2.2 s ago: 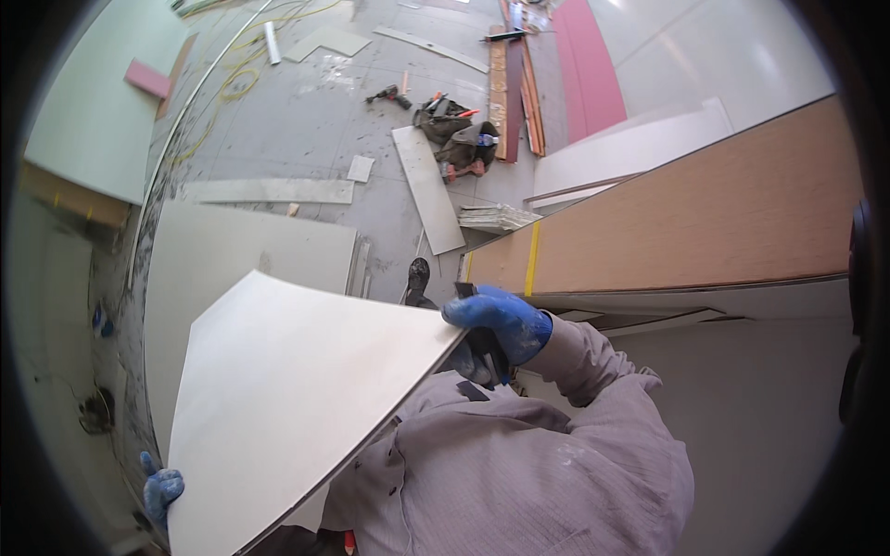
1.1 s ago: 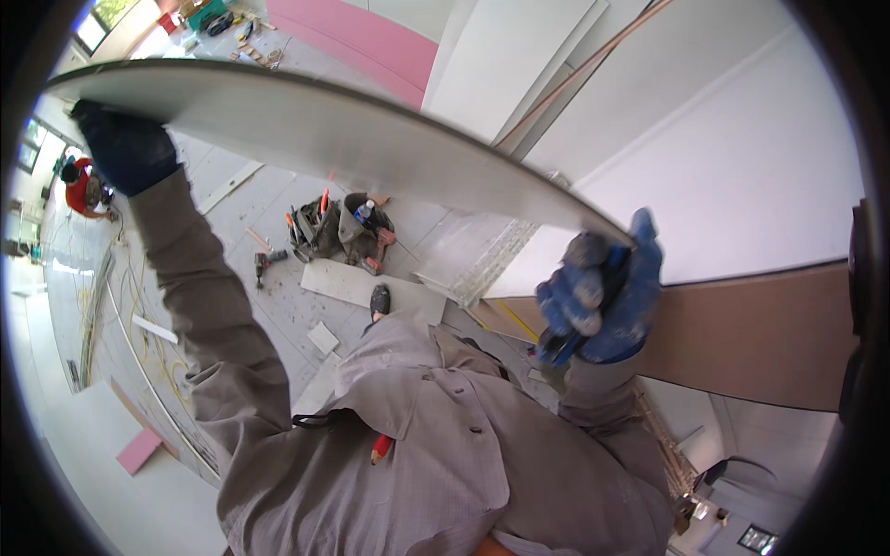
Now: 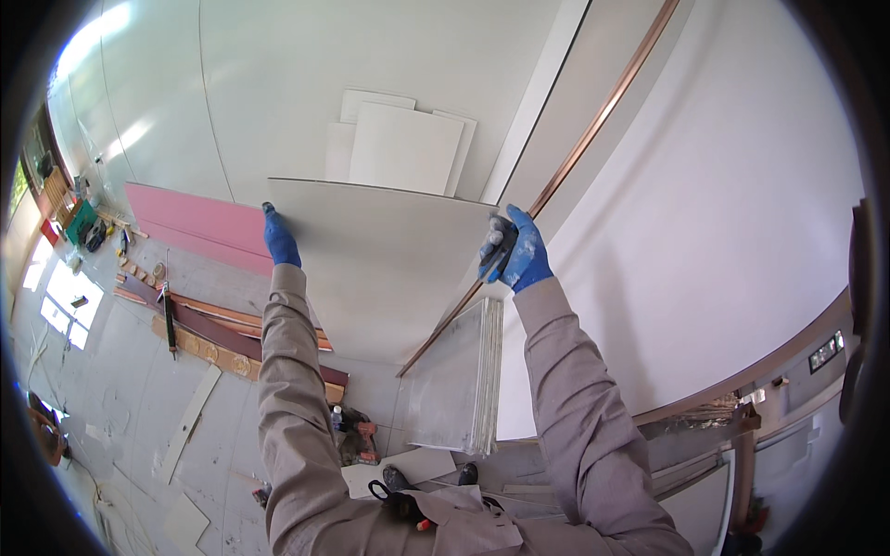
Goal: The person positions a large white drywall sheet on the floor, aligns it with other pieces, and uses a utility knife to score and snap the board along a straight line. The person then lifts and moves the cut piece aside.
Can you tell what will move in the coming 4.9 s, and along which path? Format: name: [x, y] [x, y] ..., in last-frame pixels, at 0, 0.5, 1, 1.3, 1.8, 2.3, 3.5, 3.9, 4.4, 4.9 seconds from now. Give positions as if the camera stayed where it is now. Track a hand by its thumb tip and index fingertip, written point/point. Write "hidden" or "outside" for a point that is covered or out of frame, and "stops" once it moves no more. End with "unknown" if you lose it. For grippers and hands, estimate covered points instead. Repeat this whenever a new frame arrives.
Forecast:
wide white board panel: [378, 264] [368, 239] [476, 435] stops
long narrow white board strip: hidden hidden hidden [626, 357] [626, 357] [626, 366] [748, 512] [747, 510] [728, 528] [698, 534]
black and blue utility knife: [501, 250] [499, 488] [567, 499] [587, 514] [613, 531] [657, 519] hidden [681, 547] [691, 541] [682, 537]
left hand: [269, 211]/[268, 214] [358, 295]/[332, 286] [379, 377]/[378, 376] [426, 469]/[420, 470] [488, 470]/[477, 469] [567, 361]/[554, 356] [758, 442]/[754, 447] [752, 455]/[749, 462] [734, 476]/[730, 479] [733, 480]/[727, 482]
right hand: [502, 212]/[485, 225] [509, 461]/[501, 466] [552, 493]/[549, 495] [576, 511]/[574, 504] [612, 528]/[608, 525] [658, 515]/[652, 514] outside [682, 554]/[681, 553] [694, 545]/[689, 549] [688, 540]/[684, 539]

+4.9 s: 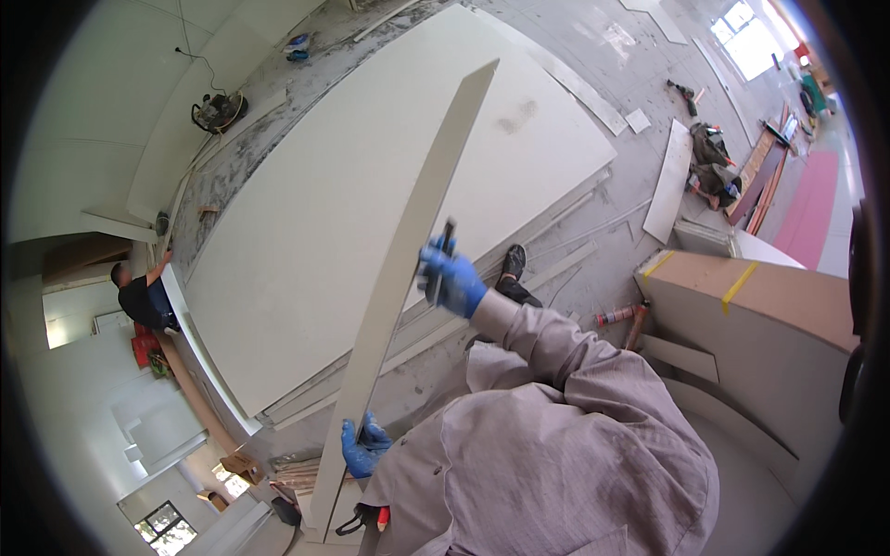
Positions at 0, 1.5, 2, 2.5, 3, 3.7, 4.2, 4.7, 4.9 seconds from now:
long narrow white board strip: [395, 278] [401, 145] [445, 151] [459, 127] [445, 122] [448, 127] stops
black and blue utility knife: [441, 260] [499, 234] [534, 253] [532, 233] [524, 244] stops
left hand: [342, 422]/[353, 412] [393, 174]/[391, 169] [442, 191]/[441, 190] [463, 207]/[465, 208] [451, 159]/[446, 145] [450, 138]/[415, 140] stops
right hand: [417, 258]/[421, 258] [487, 225]/[479, 222] [526, 241]/[523, 240] [520, 228]/[520, 225] [518, 240]/[518, 239] stops

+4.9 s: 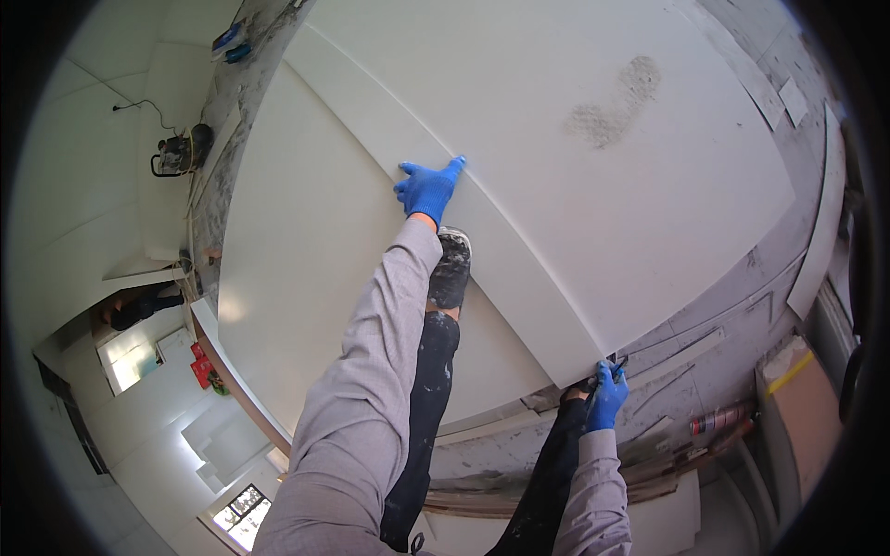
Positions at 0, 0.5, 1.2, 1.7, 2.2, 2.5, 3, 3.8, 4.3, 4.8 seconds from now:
long narrow white board strip: [442, 195] [454, 212] [454, 208] [454, 208] [460, 207] [438, 188] [425, 183] [421, 192] [449, 208] [456, 205]
black and blue utility knife: [615, 371] [607, 368] [617, 353] [620, 354] [626, 355] [626, 357] [628, 357] [615, 350] [617, 356] [628, 364]
left hand: [458, 159]/[393, 167] [438, 152]/[395, 161] [446, 145]/[392, 158] [443, 145]/[391, 159] [439, 144]/[395, 155] [442, 148]/[383, 154] [439, 139]/[376, 153] [405, 151]/[390, 136] [425, 127]/[404, 143] [438, 138]/[397, 148]
right hand: [602, 362]/[601, 360] [594, 357]/[594, 357] [606, 343]/[603, 348] [608, 341]/[603, 347] [613, 343]/[609, 349] [611, 343]/[611, 348] [618, 343]/[619, 353] [607, 339]/[606, 344] [603, 347]/[606, 347] [615, 355]/[623, 353]

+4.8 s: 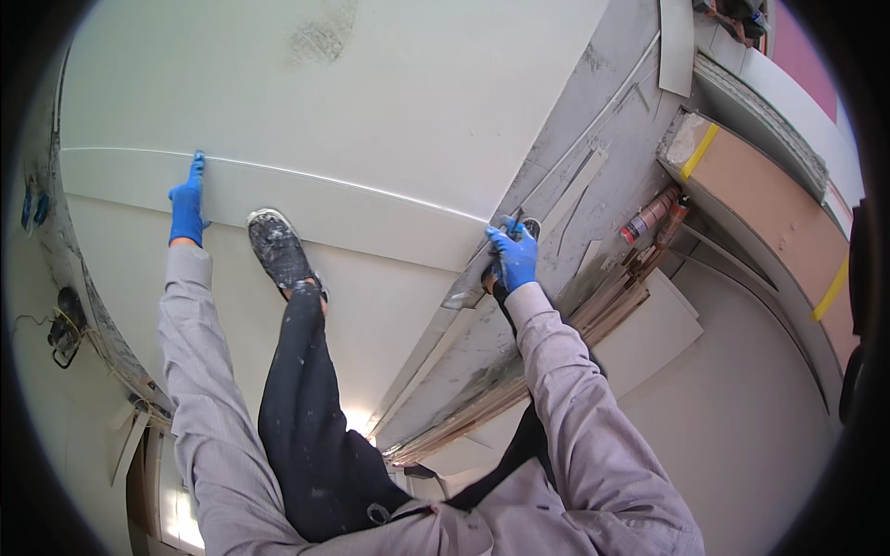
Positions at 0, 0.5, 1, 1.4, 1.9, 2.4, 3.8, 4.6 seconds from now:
long narrow white board strip: [261, 197] [204, 184] [160, 174] stops
black and blue utility knife: [513, 228] [375, 78] [124, 142] [84, 144] [71, 141] [69, 147] [112, 143] [90, 150]
left hand: [209, 154]/[189, 185] [193, 193]/[156, 188] [100, 159]/[89, 166] stops
right hand: [494, 228]/[502, 220] [364, 96]/[368, 80] [125, 157]/[130, 142] [84, 155]/[92, 147] [73, 148]/[77, 137] [71, 154]/[75, 143] [115, 149]/[121, 138] [94, 156]/[100, 146]

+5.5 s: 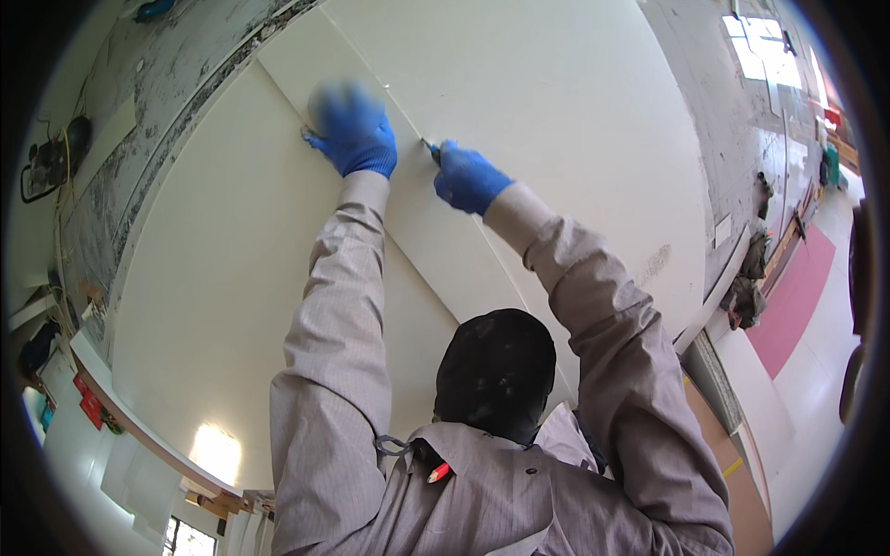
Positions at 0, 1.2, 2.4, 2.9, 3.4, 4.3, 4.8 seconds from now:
black and blue utility knife: [435, 153] [382, 92] [445, 193] [446, 191] [479, 235] [537, 338] [557, 376]
left hand: [373, 107]/[347, 81] [370, 109]/[347, 88] [347, 113]/[328, 92] [416, 193]/[394, 168] [419, 188]/[397, 163] [480, 312]/[470, 254] [469, 305]/[462, 250]
right hand: [444, 172]/[444, 165] [381, 111]/[396, 102] [458, 209]/[461, 204] [458, 211]/[460, 202] [490, 255]/[492, 247] [546, 351]/[545, 346] [563, 386]/[562, 381]

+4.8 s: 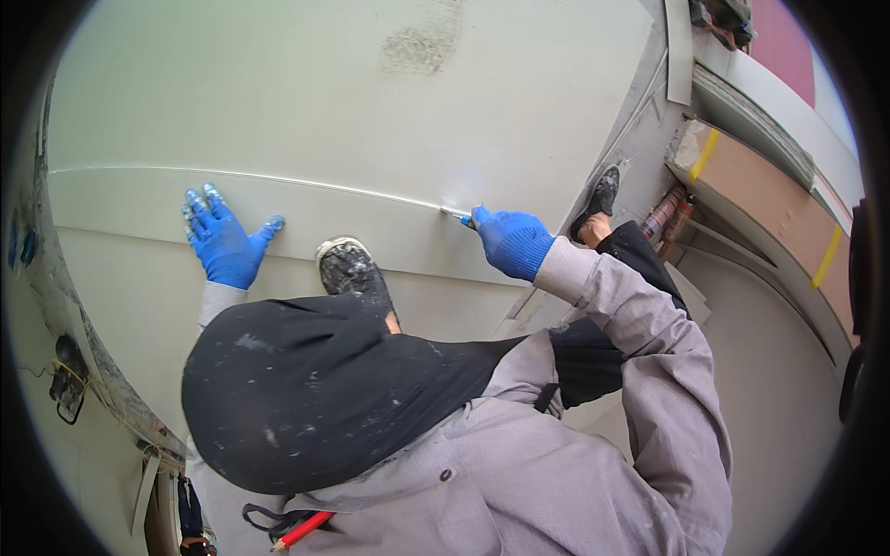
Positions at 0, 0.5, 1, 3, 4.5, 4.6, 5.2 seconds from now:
black and blue utility knife: [467, 221] [526, 237] [553, 245] [543, 240] [69, 146] [67, 149] [58, 166]
right hand: [485, 230]/[484, 223] [543, 246]/[541, 240] [569, 253]/[567, 246] [559, 250]/[555, 242] [72, 156]/[77, 142] [70, 158]/[76, 144] [64, 169]/[71, 163]

